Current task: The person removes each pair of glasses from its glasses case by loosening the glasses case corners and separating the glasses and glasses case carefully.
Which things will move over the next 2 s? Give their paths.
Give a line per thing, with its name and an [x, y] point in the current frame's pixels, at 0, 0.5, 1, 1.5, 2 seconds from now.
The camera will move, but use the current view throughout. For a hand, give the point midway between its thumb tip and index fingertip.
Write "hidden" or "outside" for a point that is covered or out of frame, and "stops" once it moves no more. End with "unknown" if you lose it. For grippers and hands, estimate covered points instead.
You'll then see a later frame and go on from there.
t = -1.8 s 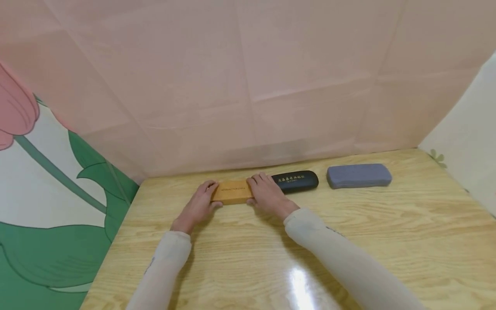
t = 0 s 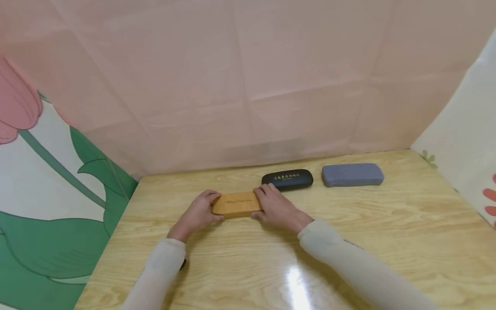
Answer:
orange glasses case: [236, 205] [252, 206] [271, 206] [279, 206] [279, 206]
left hand: [232, 206] [246, 208] [263, 207] [272, 207] [272, 207]
right hand: [261, 203] [276, 204] [294, 204] [303, 203] [303, 204]

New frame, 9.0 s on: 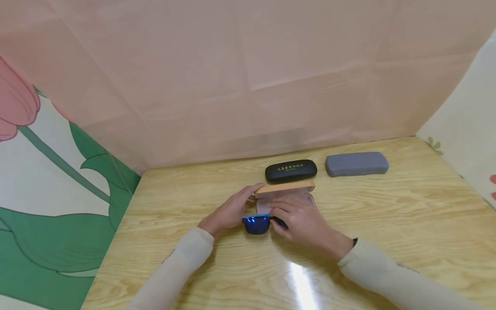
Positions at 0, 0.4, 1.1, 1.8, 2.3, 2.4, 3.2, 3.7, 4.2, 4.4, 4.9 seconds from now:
blue-lensed sunglasses: [268, 222] [264, 229] [253, 249] [244, 256] stops
right hand: [281, 218] [275, 226] [264, 246] [257, 252] [254, 252] [255, 252] [290, 224] [309, 190] [310, 181] [307, 180] [304, 185]

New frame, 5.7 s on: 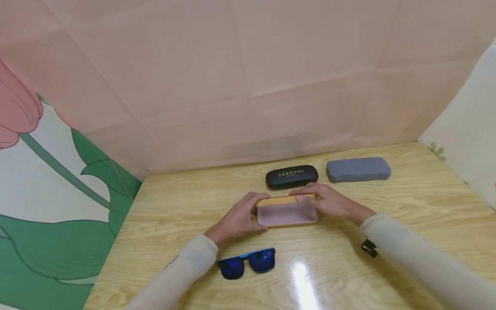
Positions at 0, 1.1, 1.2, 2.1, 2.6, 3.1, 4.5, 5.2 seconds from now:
orange glasses case: [287, 210] [286, 212] [287, 212] [287, 213] [287, 213] [287, 213] [237, 203] [234, 189]
left hand: [279, 213] [280, 217] [280, 217] [284, 221] [287, 220] [285, 219] [235, 209] [232, 194]
right hand: [303, 196] [304, 208] [304, 209] [304, 215] [305, 215] [304, 215] [309, 222] [309, 220]

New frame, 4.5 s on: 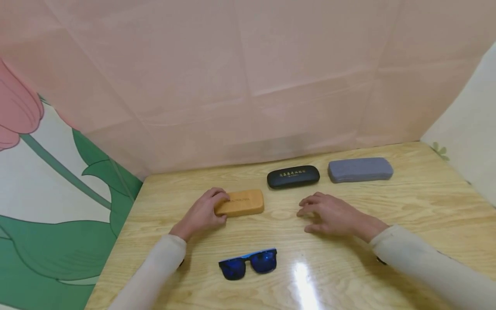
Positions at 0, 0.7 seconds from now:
orange glasses case: [239, 203] [235, 190]
left hand: [237, 209] [233, 195]

